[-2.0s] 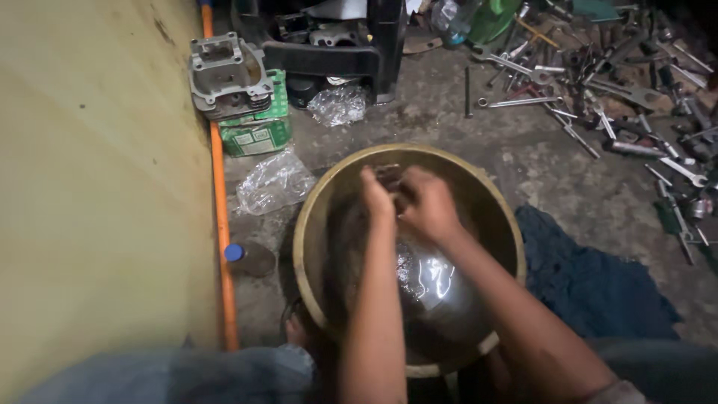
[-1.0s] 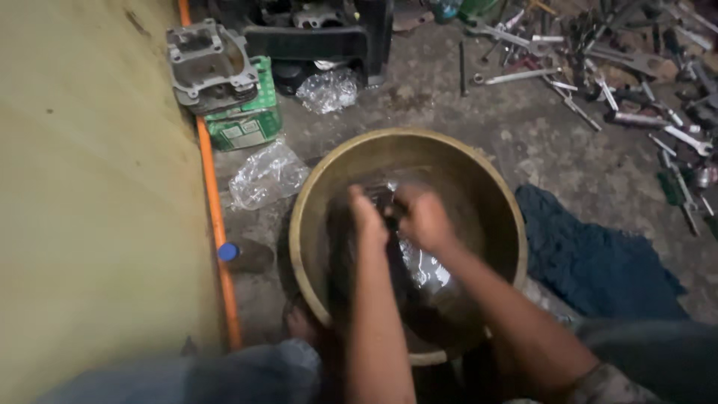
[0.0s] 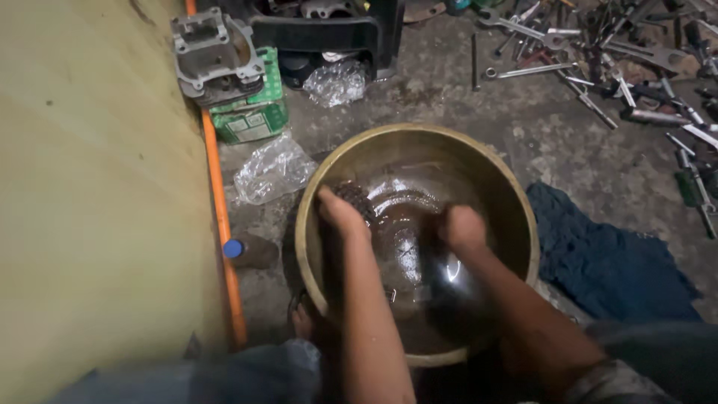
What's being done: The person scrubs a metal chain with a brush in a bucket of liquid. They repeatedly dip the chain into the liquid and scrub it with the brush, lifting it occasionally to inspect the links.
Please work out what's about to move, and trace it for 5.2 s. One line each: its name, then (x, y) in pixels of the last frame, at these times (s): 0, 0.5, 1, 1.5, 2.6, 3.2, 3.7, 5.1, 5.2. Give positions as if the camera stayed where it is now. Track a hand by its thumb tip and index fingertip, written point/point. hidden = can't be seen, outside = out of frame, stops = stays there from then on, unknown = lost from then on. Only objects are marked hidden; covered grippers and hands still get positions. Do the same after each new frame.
bundled metal roller chain: (353, 203) (357, 203) (365, 193) (351, 180) (381, 183) (361, 157) (359, 156) (351, 165) (345, 169)
small dark scrubbing brush: (441, 224) (390, 216) (405, 220) (369, 198) (395, 187) (389, 176) (382, 176) (424, 182) (434, 222)
left hand: (320, 187)/(333, 181) (321, 189)/(344, 180) (326, 182)/(345, 168) (322, 173)/(351, 164) (351, 151)/(374, 157) (334, 139)/(365, 142) (328, 140)/(358, 140) (313, 163)/(336, 143) (307, 163)/(337, 145)
right hand: (438, 226)/(445, 219) (398, 222)/(396, 221) (403, 237)/(399, 231) (383, 218)/(364, 196) (392, 196)/(400, 173) (385, 183)/(395, 162) (378, 189)/(380, 171) (420, 186)/(437, 168) (430, 219)/(439, 212)

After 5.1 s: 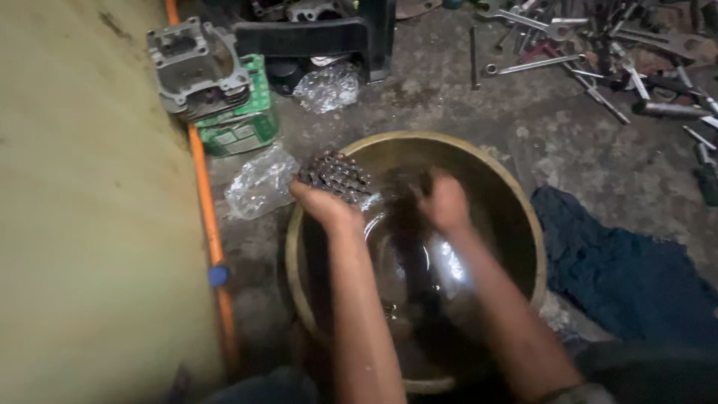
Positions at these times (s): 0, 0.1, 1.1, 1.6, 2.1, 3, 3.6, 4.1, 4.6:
bundled metal roller chain: (335, 176) (328, 181) (360, 195) (347, 190) (362, 186) (350, 175) (364, 190) (373, 205) (390, 208)
small dark scrubbing brush: (420, 184) (434, 223) (394, 222) (360, 179) (384, 180) (383, 178) (395, 185) (382, 191) (417, 186)
left hand: (294, 177)/(317, 153) (288, 177)/(317, 156) (323, 179)/(358, 171) (323, 186)/(344, 175) (336, 181)/(361, 170) (326, 181)/(344, 166) (337, 188)/(361, 173) (354, 188)/(371, 179) (355, 186)/(386, 189)
right hand: (415, 189)/(432, 168) (429, 221)/(439, 212) (391, 245)/(394, 230) (350, 189)/(359, 178) (366, 180)/(376, 174) (368, 184)/(382, 175) (379, 187)/(388, 177) (371, 197)/(382, 189) (405, 191)/(413, 182)

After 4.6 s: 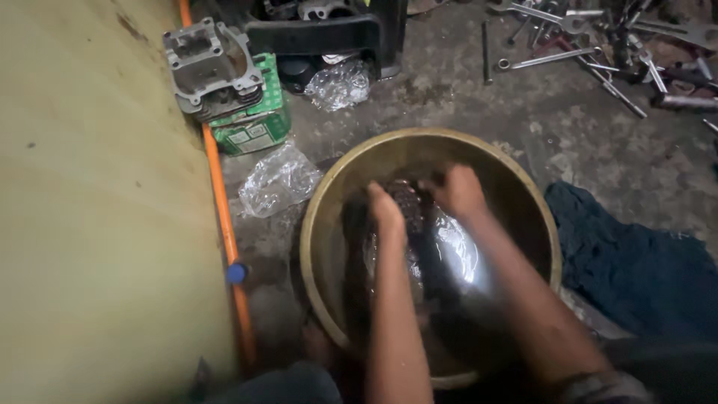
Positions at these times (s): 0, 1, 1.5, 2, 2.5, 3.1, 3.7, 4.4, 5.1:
bundled metal roller chain: (406, 203) (377, 206) (383, 194) (394, 190) (419, 188) (401, 178) (418, 164) (334, 181) (397, 192)
small dark scrubbing brush: (435, 181) (457, 239) (439, 284) (415, 181) (429, 182) (416, 201) (441, 161) (424, 222) (429, 287)
left hand: (372, 181)/(402, 184) (344, 192)/(360, 188) (351, 179)/(375, 170) (362, 178)/(384, 168) (397, 169)/(417, 169) (377, 168)/(397, 164) (392, 154)/(407, 145) (291, 182)/(318, 156) (356, 180)/(385, 163)
right hand: (424, 186)/(431, 177) (456, 251)/(460, 244) (454, 296)/(455, 288) (400, 191)/(416, 177) (419, 187)/(431, 177) (406, 206)/(419, 188) (432, 160)/(447, 148) (427, 236)/(427, 208) (421, 304)/(419, 284)

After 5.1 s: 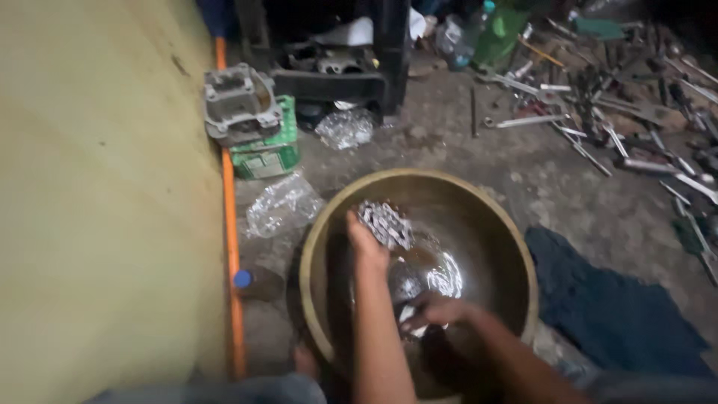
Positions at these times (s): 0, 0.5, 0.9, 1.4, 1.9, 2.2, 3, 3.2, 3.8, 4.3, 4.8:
bundled metal roller chain: (385, 224) (370, 217) (382, 218) (387, 219) (400, 227) (392, 222) (396, 227) (398, 229) (404, 235) (410, 241) (375, 231)
small dark scrubbing brush: (413, 315) (401, 220) (406, 224) (392, 217) (407, 219) (408, 215) (405, 212) (404, 212) (418, 213) (460, 234) (420, 317)
left hand: (348, 213)/(375, 198) (338, 212)/(357, 193) (351, 219)/(368, 206) (366, 213)/(388, 208) (374, 210)/(396, 208) (369, 211)/(390, 210) (380, 206)/(400, 209) (384, 219)/(404, 219) (390, 217)/(416, 216) (379, 217)/(412, 218) (345, 213)/(376, 207)
right hand: (406, 330)/(404, 313) (395, 226)/(400, 209) (404, 229)/(412, 215) (383, 225)/(386, 208) (402, 227)/(405, 215) (405, 219)/(411, 208) (394, 214)/(407, 201) (401, 225)/(411, 215) (413, 219)/(425, 212) (450, 240)/(461, 231) (426, 342)/(419, 336)

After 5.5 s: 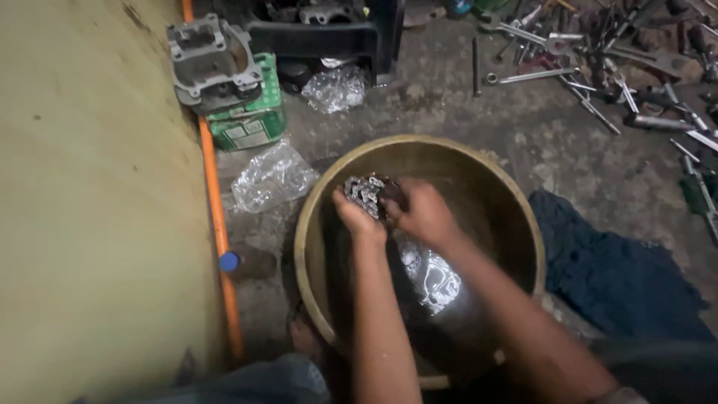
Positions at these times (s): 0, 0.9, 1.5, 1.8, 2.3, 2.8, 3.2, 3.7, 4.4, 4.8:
bundled metal roller chain: (365, 194) (346, 206) (362, 179) (367, 187) (380, 187) (393, 186) (402, 186) (427, 192) (398, 202) (386, 213)
small dark scrubbing brush: (394, 194) (381, 202) (403, 193) (436, 183) (443, 177) (471, 161) (454, 173) (431, 220) (424, 183) (434, 182)
left hand: (337, 188)/(362, 173) (312, 209)/(342, 184) (324, 183)/(347, 156) (326, 180)/(358, 158) (389, 207)/(389, 207) (401, 248)/(387, 235) (420, 206)/(391, 175) (447, 214)/(424, 177) (357, 190)/(397, 180) (348, 203)/(379, 188)
right hand: (385, 204)/(392, 192) (382, 208)/(384, 198) (397, 196)/(402, 188) (432, 175)/(429, 177) (439, 168)/(440, 171) (469, 148)/(469, 148) (446, 172)/(441, 173) (429, 193)/(419, 194) (421, 182)/(410, 181) (430, 183)/(439, 171)

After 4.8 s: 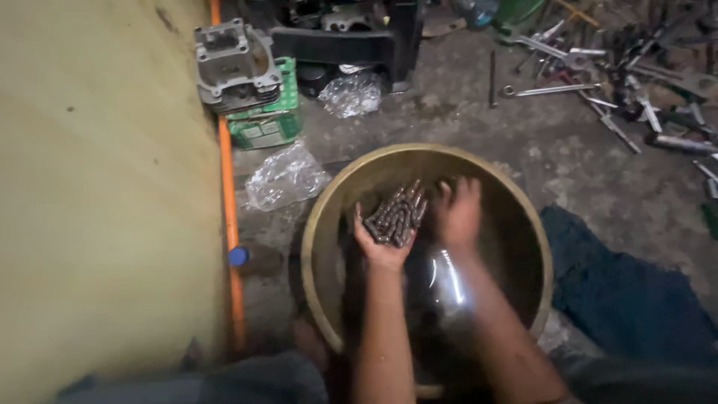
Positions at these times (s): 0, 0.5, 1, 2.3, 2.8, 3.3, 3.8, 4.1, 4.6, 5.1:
bundled metal roller chain: (395, 218) (367, 211) (374, 203) (398, 206) (382, 195) (378, 186) (369, 186) (384, 190) (394, 198) (396, 200)
small dark scrubbing brush: (447, 189) (440, 237) (431, 276) (413, 189) (406, 195) (407, 185) (399, 191) (415, 166) (419, 180) (409, 179)
left hand: (356, 206)/(388, 192) (330, 210)/(354, 191) (328, 199)/(361, 179) (376, 181)/(393, 176) (365, 180)/(383, 172) (352, 172)/(370, 162) (354, 168)/(367, 161) (361, 171)/(377, 163) (373, 170)/(386, 167) (381, 173)/(395, 168)
right hand: (442, 189)/(452, 177) (446, 246)/(445, 244) (429, 281)/(424, 285) (399, 191)/(410, 173) (404, 199)/(420, 175) (402, 190)/(422, 170) (388, 197)/(398, 181) (401, 174)/(407, 161) (404, 183)/(421, 165) (402, 185)/(415, 162)

